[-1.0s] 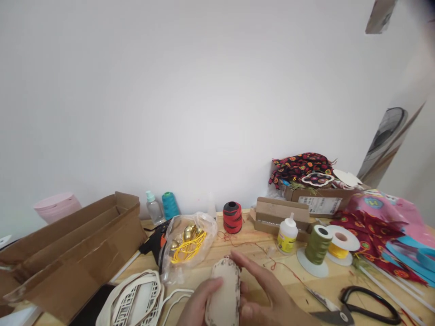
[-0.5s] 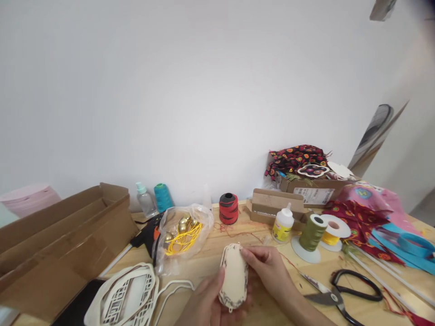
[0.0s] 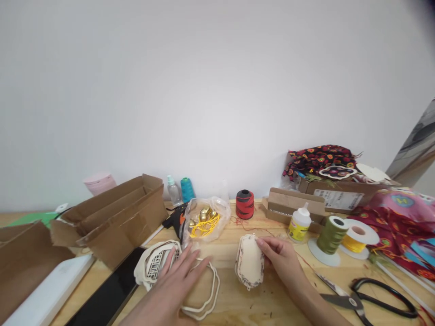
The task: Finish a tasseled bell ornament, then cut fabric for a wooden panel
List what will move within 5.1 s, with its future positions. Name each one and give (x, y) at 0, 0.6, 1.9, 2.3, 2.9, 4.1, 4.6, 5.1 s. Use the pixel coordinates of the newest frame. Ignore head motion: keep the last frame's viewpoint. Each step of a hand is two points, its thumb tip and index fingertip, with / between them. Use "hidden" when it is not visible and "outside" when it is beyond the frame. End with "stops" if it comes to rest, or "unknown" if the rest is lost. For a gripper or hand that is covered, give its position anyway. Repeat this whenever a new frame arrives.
fabric-edged oval wooden panel: (249, 262) (248, 264) (247, 261) (247, 271) (249, 278) (258, 291) stops
black-handled scissors: (356, 302) (356, 302) (356, 302) (356, 302) (354, 301) (308, 301) (298, 306) (299, 310)
thin wooden outline frame: (202, 292) (214, 294) (237, 275) (216, 274) stops
thin wooden outline frame: (199, 287) (208, 292) (169, 246) stops
left hand: outside/(209, 260) (209, 325)/(220, 272) (242, 251)/(249, 267) (247, 250)/(248, 243) (248, 250)/(269, 265) (283, 304)/(278, 304) (285, 308)/(279, 310) (284, 302)/(278, 299)
right hand: (256, 239)/(252, 247) (255, 243)/(249, 247) (255, 237)/(260, 261) (253, 236)/(247, 250) outside/(366, 294) (305, 310)/(295, 292) (307, 319)/(292, 300) (308, 323)/(292, 306)

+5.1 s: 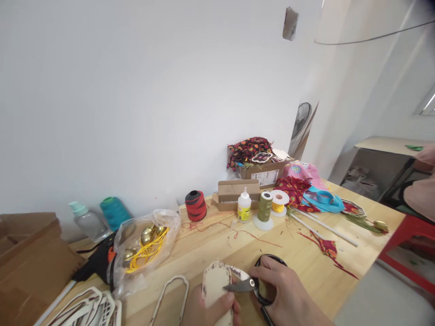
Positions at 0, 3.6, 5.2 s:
black-handled scissors: (254, 283) (232, 271) (245, 266)
right hand: (261, 290)/(248, 284) (237, 283)/(226, 269) (251, 276)/(242, 271)

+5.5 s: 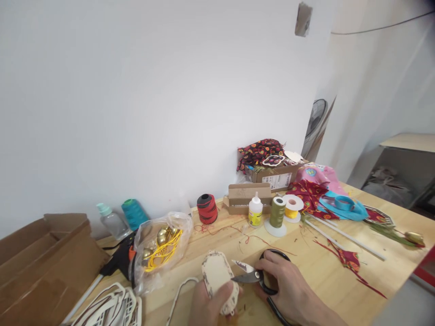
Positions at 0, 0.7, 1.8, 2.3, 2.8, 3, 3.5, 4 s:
fabric-edged oval wooden panel: (220, 282) (223, 285) (225, 286) (227, 288) (225, 288) stops
left hand: (236, 281)/(233, 284) (241, 284)/(243, 292) (238, 287)/(238, 295) (240, 286)/(234, 284) unknown
right hand: (264, 284)/(254, 278) (258, 289)/(254, 269) (260, 294)/(256, 278) (262, 289)/(256, 275) (261, 286)/(257, 273) (262, 287)/(257, 275) (261, 293)/(256, 279) (261, 291)/(256, 279)

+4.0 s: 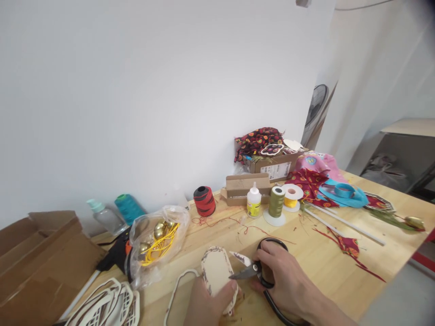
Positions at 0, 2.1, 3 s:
fabric-edged oval wooden panel: (220, 279) (225, 286) (212, 262)
black-handled scissors: (256, 268) (249, 260) (255, 261)
left hand: (233, 280)/(226, 281) (233, 299)/(227, 285) (218, 262)/(211, 256)
right hand: (259, 281)/(254, 269) (241, 278)/(234, 266) (253, 283)/(251, 263)

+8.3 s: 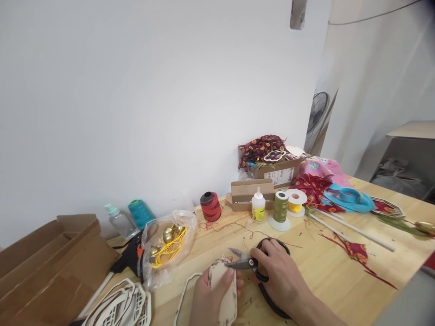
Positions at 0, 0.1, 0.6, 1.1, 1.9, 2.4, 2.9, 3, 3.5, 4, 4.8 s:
fabric-edged oval wooden panel: (224, 290) (222, 290) (220, 292) (222, 291) (225, 290) (223, 290) (223, 289) (224, 289) (226, 289) (234, 295) (236, 290)
black-handled scissors: (252, 263) (251, 263) (255, 261) (254, 260) (255, 259) (253, 258) (253, 259) (253, 259) (257, 253) (257, 253) (247, 262)
left hand: (237, 266)/(230, 265) (234, 267)/(226, 259) (237, 266)/(231, 272) (238, 264)/(235, 279) (240, 261)/(238, 283) (237, 260)/(235, 275) (237, 258)/(237, 278) (237, 258)/(237, 278) (241, 262)/(239, 280) (243, 273)/(238, 276) (235, 261)/(239, 260)
right hand: (263, 271)/(252, 263) (264, 271)/(253, 266) (264, 265)/(257, 262) (264, 264)/(258, 262) (266, 263)/(258, 258) (265, 265)/(254, 259) (266, 266)/(255, 260) (266, 266)/(255, 259) (268, 260)/(258, 254) (264, 258)/(253, 251) (257, 274)/(247, 265)

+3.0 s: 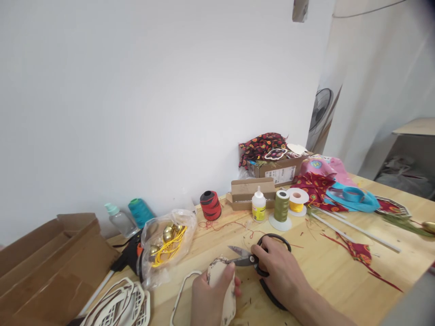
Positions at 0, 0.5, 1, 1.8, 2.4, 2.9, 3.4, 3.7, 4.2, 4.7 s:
fabric-edged oval wooden panel: (222, 290) (225, 290) (232, 296) (235, 291) (235, 292) (228, 278) (222, 263) (208, 260) stops
black-handled scissors: (253, 259) (256, 253) (257, 254) (246, 262) (249, 258) (252, 260) (250, 255) (254, 249) (251, 257) (252, 256)
left hand: (236, 258)/(236, 279) (240, 262)/(237, 281) (242, 274)/(237, 277) (234, 262)/(238, 261) (237, 261)/(244, 274) unknown
right hand: (265, 266)/(255, 259) (268, 261)/(257, 254) (264, 259)/(253, 251) (257, 274)/(247, 265) (265, 264)/(252, 253) (252, 268)/(242, 257) (237, 266)/(241, 259) (263, 259)/(250, 248) (261, 264)/(252, 257) (263, 263)/(253, 255)

